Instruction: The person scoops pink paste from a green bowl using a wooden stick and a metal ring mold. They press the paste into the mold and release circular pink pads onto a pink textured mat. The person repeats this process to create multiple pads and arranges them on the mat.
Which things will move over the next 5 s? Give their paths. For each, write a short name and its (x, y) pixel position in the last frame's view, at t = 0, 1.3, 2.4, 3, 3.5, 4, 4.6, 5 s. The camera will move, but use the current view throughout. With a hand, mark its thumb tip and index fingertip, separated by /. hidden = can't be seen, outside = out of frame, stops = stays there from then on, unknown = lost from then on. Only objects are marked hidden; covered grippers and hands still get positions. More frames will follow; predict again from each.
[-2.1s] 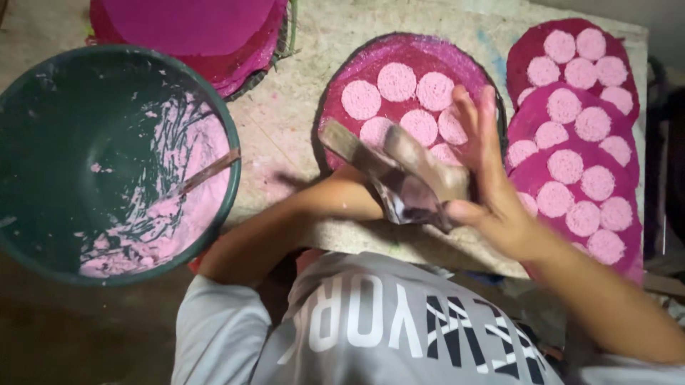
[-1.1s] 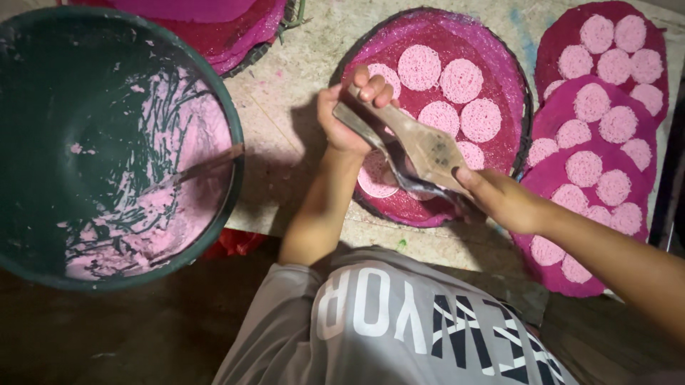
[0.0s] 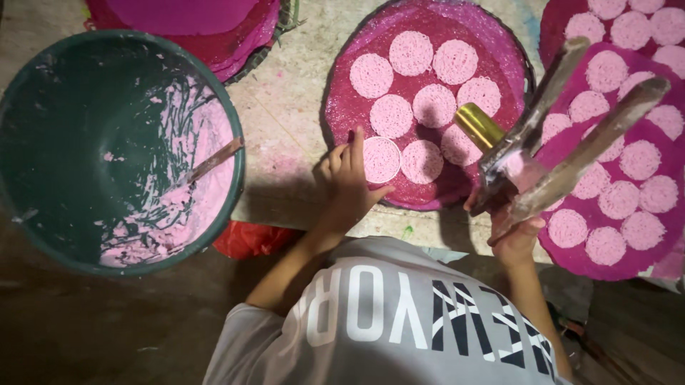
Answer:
metal hand press with brass cylinder: (532, 166) outside stops
dark red mesh mat with nine pink pads: (423, 111) (423, 111) (423, 111) (434, 116) (527, 44) outside outside outside
thin metal ring mold: (380, 159) (310, 184) stops
left hand: (393, 191)/(358, 129) (310, 212)/(276, 167) (349, 121)/(351, 99) (358, 116)/(362, 84) outside outside outside (409, 44)/outside
right hand: (543, 229)/(485, 183) (319, 58)/(329, 21) (511, 106)/(519, 105) (524, 108)/(519, 97) outside outside outside (505, 123)/(508, 103)

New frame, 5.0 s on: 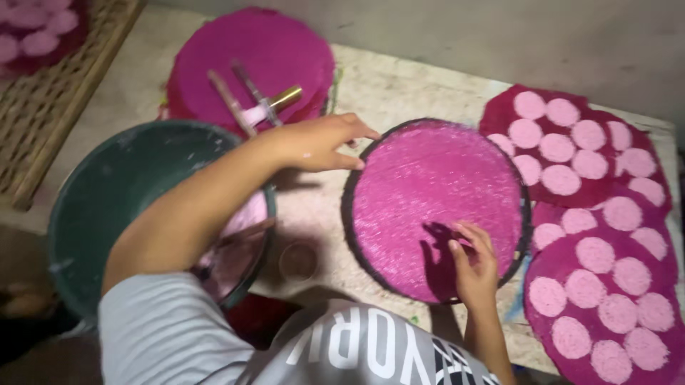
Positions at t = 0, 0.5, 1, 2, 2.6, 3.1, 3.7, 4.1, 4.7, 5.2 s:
green plastic bowl: (161, 225) (161, 225) (158, 217) (163, 234) (159, 213) (159, 213) (169, 213) (173, 213) (186, 227) (191, 217)
wooden stick: (241, 235) (241, 235) (241, 235) (181, 243) outside stops
pink plastic spatula: hidden hidden hidden hidden (109, 174) (99, 159) (274, 158) (276, 157) (284, 169) (264, 172)
lump of pink paste: (238, 248) (238, 248) (238, 248) (205, 262) (157, 242) (157, 242) (229, 245) (239, 251) (266, 264) (218, 264)
left hand: (360, 166)/(377, 134) (98, 269)/(98, 220) (78, 223)/(71, 204) (56, 198)/(55, 179) (75, 192)/(62, 179) (77, 211)/(104, 201) (85, 257)/(74, 218) (86, 248)/(80, 209) (99, 245)/(99, 206) (104, 237)/(102, 203)
right hand: (454, 241)/(457, 224) (296, 257)/(290, 241) (299, 273)/(298, 258) (288, 205)/(283, 195) (294, 145)/(300, 108) (110, 184)/(104, 159) (259, 166)/(269, 167) (259, 167)/(269, 160) (278, 167)/(284, 164) (251, 204)/(262, 203)

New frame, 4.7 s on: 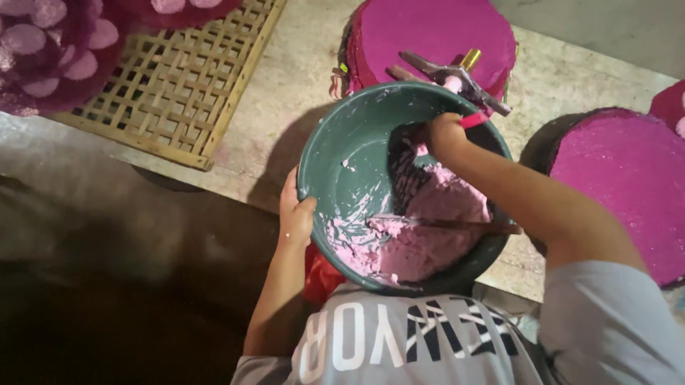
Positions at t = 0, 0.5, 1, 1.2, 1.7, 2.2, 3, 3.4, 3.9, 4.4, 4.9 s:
green plastic bowl: (406, 189) (409, 180) (415, 197) (415, 197) (415, 197) (404, 178) (415, 169) (426, 169) (433, 173) (443, 176) (440, 178)
wooden stick: (447, 225) (447, 225) (513, 267) (498, 254) (568, 263) (498, 225) stops
pink plastic spatula: (444, 133) (472, 138) (585, 164) (628, 187) (561, 142) (449, 107) (439, 172) (421, 184) (413, 130) (371, 148) (393, 188)
lump of pink paste: (428, 228) (425, 228) (445, 244) (445, 244) (445, 244) (432, 226) (428, 238) (434, 237) (442, 236) (440, 240) (432, 246)
left hand: (314, 200)/(311, 159) (314, 192)/(310, 156) (488, 238)/(499, 210) (499, 219)/(505, 209) (547, 269)/(556, 228) (333, 238)/(298, 207) (334, 213)/(309, 177) (339, 210)/(316, 174) (343, 210)/(324, 173) (342, 189)/(330, 167) (339, 184)/(329, 163)
right hand: (440, 130)/(443, 127) (450, 170)/(457, 169) (561, 170)/(566, 162) (621, 194)/(624, 187) (561, 152)/(547, 150) (440, 121)/(442, 114) (435, 176)/(439, 175) (413, 186)/(411, 181) (404, 164)/(395, 160) (380, 185)/(371, 188) (394, 208)/(385, 216)

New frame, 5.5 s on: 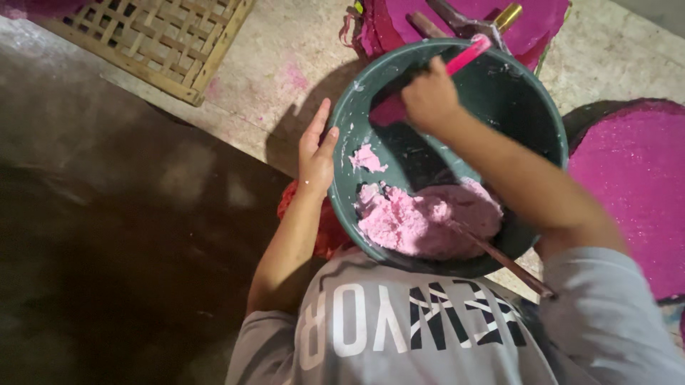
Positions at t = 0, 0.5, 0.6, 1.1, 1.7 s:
pink plastic spatula: (428, 81) (394, 131) (397, 156) (425, 112) (424, 146)
right hand: (405, 127)/(407, 124) (390, 140)/(383, 130) (392, 163)/(386, 155) (398, 136)/(405, 135) (423, 151)/(429, 150)

